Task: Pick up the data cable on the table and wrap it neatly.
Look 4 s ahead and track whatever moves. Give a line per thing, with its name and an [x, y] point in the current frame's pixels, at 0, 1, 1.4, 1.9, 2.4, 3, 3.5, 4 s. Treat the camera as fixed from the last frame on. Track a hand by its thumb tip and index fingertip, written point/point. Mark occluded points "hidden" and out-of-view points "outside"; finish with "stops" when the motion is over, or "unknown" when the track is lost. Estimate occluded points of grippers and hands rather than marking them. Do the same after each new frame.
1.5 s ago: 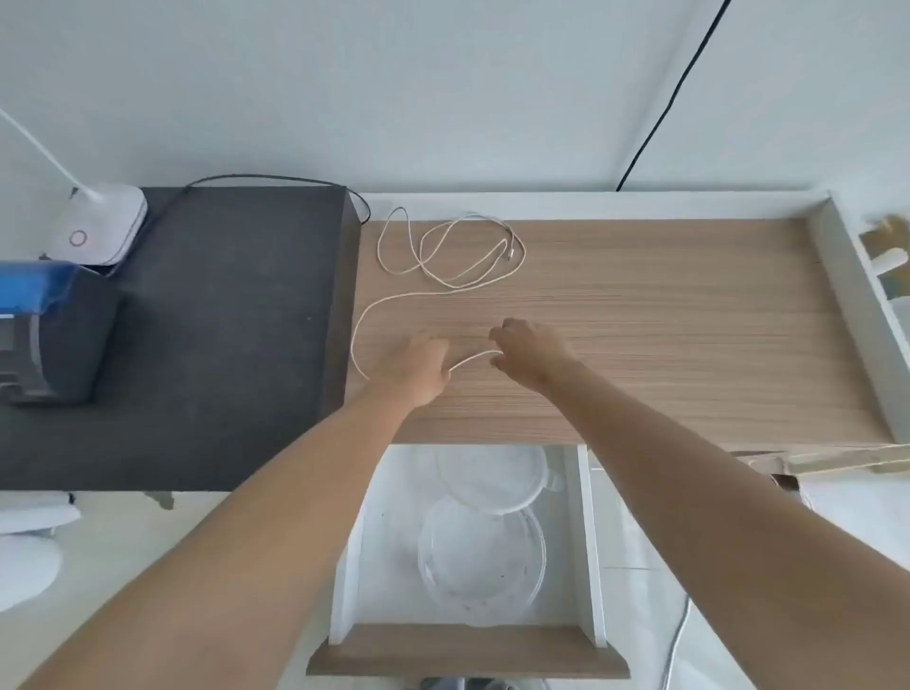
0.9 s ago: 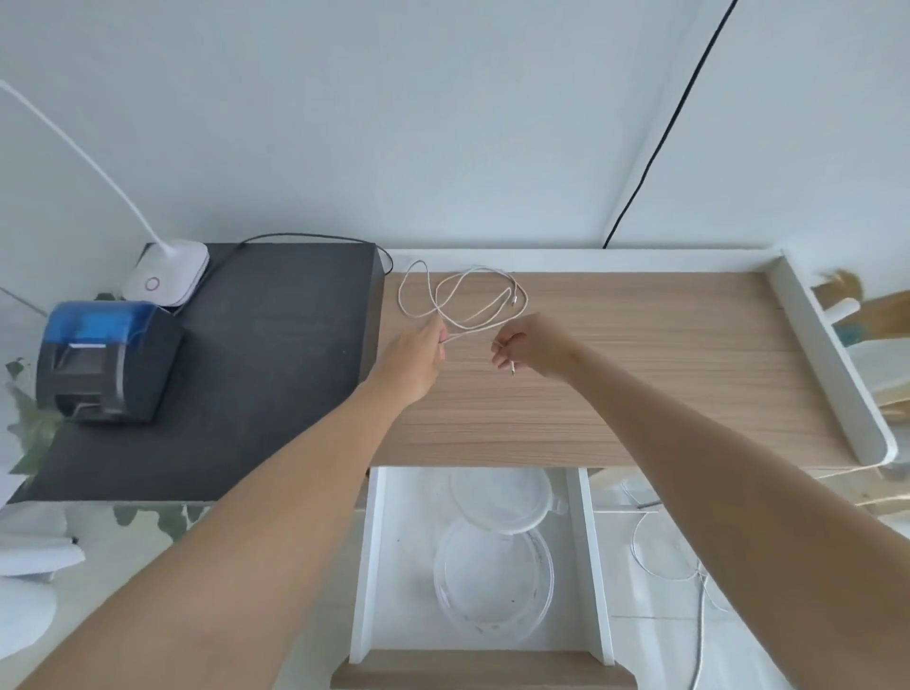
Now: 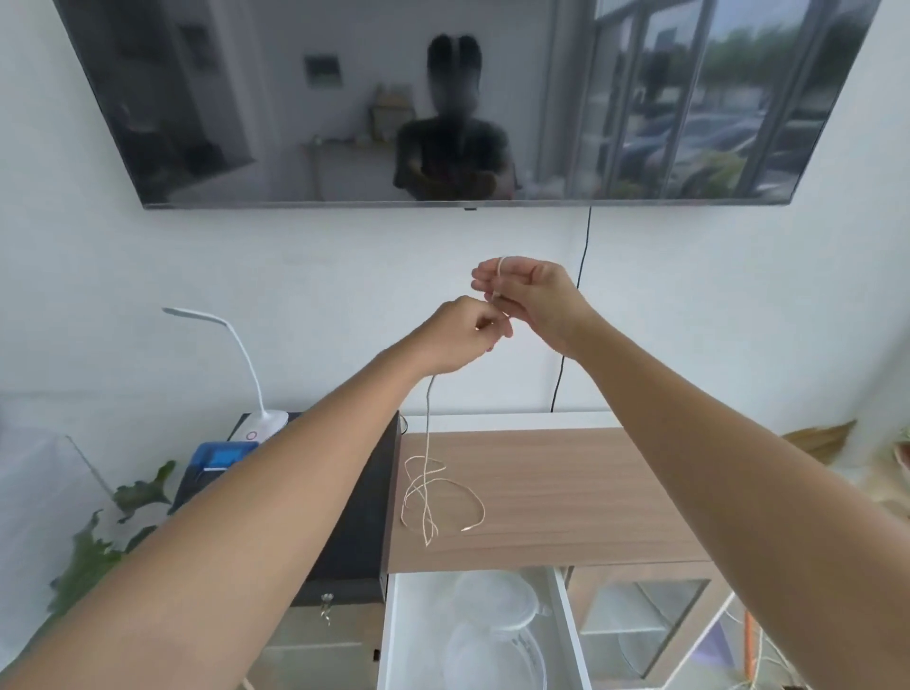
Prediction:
white data cable: [431, 455] [452, 430] [415, 409] [502, 358] [476, 365] [495, 306] [523, 263] [525, 243]
left hand: [497, 322]/[507, 342] [546, 286]/[561, 313] [534, 241]/[524, 259] [518, 231]/[545, 240] [526, 243]/[531, 264] [506, 257]/[520, 277] [518, 229]/[513, 247] [501, 216]/[521, 226]
right hand: [497, 289]/[484, 288] [544, 226]/[527, 218] [542, 239]/[515, 270] [545, 223]/[517, 227] [544, 240]/[524, 264] [518, 201]/[491, 197] [527, 224]/[500, 263] [525, 207]/[491, 219]

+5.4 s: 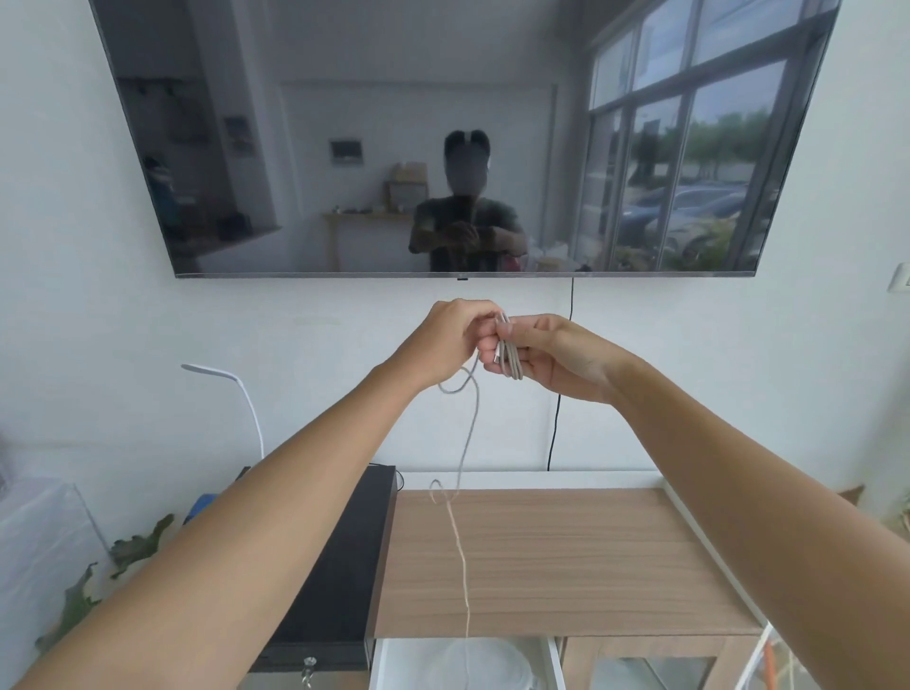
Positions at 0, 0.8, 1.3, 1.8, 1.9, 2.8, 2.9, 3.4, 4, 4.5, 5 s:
white data cable: [506, 353] [512, 351] [490, 331] [493, 327] [492, 340] [486, 318] [492, 329] [495, 359] [497, 331] [489, 359] [495, 325]
left hand: [477, 330]/[500, 340] [459, 355]/[493, 355] [465, 335]/[474, 354] [477, 347]/[482, 364] [474, 333]/[475, 347] [482, 366]/[496, 386] [470, 357]/[486, 379] [466, 302]/[464, 329] [484, 356]/[487, 375] [471, 311]/[474, 325] [490, 366]/[494, 390]
right hand: [497, 328]/[474, 340] [515, 380]/[524, 373] [481, 316]/[461, 329] [493, 307]/[468, 327] [481, 330]/[472, 359] [489, 317]/[469, 324] [494, 348]/[486, 357] [480, 349]/[469, 372] [505, 293]/[470, 332] [477, 350]/[459, 362] [484, 337]/[496, 365]

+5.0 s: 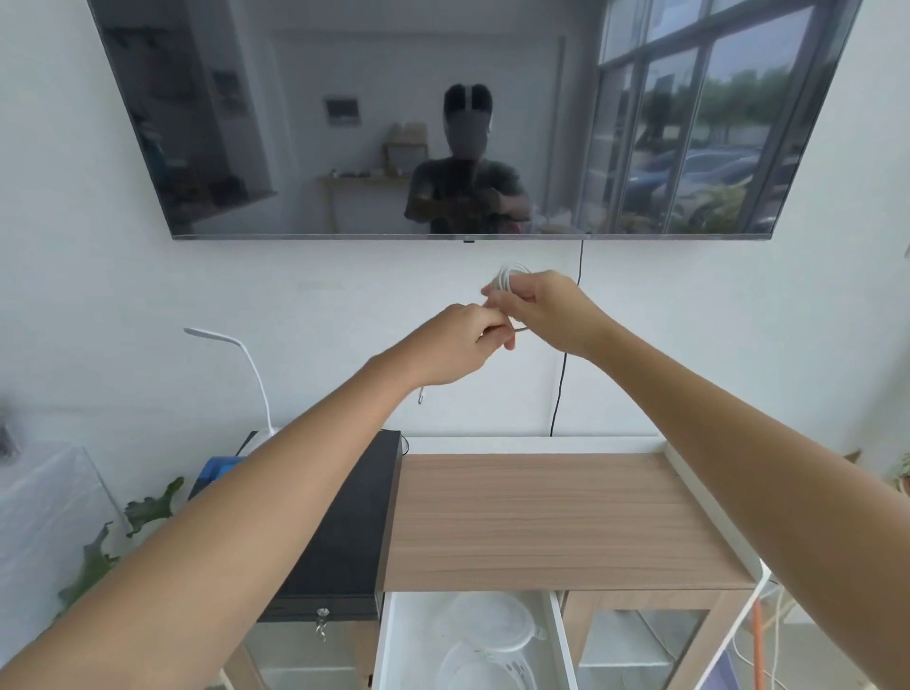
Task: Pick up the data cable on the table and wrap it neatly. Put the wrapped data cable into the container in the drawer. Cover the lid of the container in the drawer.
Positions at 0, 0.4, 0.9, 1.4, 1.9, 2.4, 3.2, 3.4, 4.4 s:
white data cable: [508, 285] [502, 321] [500, 313] [478, 341] [457, 382] [466, 478] [479, 660] [475, 657] [471, 631]
round translucent plastic lid: [492, 622] [492, 622] [492, 622] [492, 622] [492, 622] [492, 622] [492, 622] [492, 622] [479, 658]
left hand: [502, 327]/[506, 352] [464, 303]/[472, 313] [485, 302]/[498, 298] [470, 346]/[480, 337] [452, 388]/[478, 370] [475, 498]/[480, 490] [466, 685]/outside [457, 686]/outside [445, 659]/[434, 637]
right hand: [496, 296]/[508, 326] [483, 339]/[510, 354] [507, 296]/[525, 307] [473, 329]/[486, 338] [467, 365]/[468, 367] [481, 480]/[483, 475] outside outside [505, 664]/[519, 631]

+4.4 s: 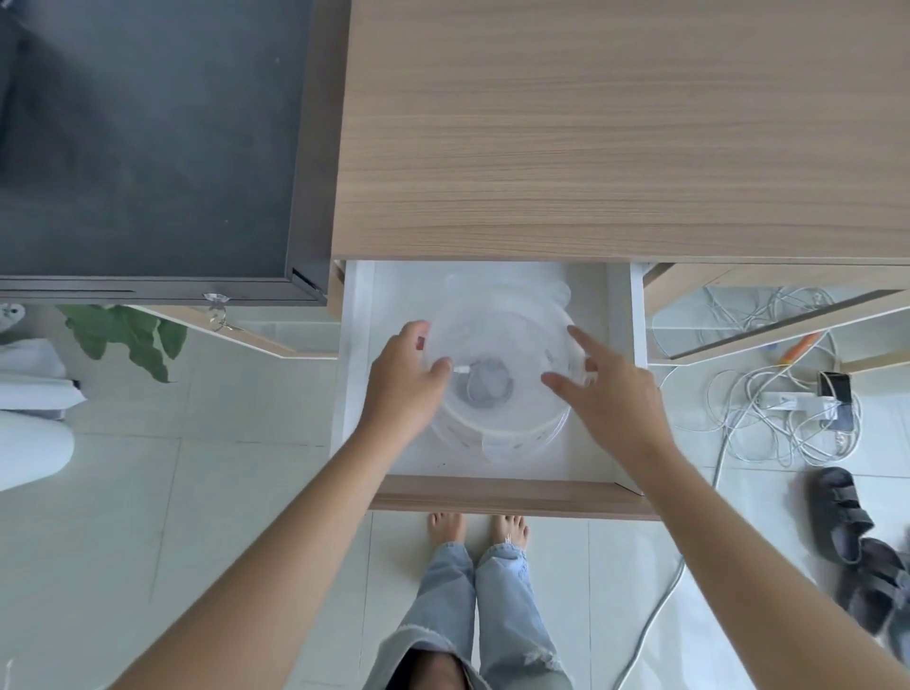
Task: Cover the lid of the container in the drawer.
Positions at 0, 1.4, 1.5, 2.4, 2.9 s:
round translucent plastic lid: [500, 363] [493, 344] [492, 349] stops
round clear plastic container: [496, 398] [490, 356] stops
left hand: [445, 356]/[428, 322] [425, 354]/[423, 342] [425, 359]/[424, 346] [498, 444]/[506, 346] [495, 438]/[500, 352]
right hand: [543, 370]/[571, 321] [546, 365]/[562, 316] [548, 370]/[563, 324] [514, 331]/[546, 277] [510, 348]/[530, 298]

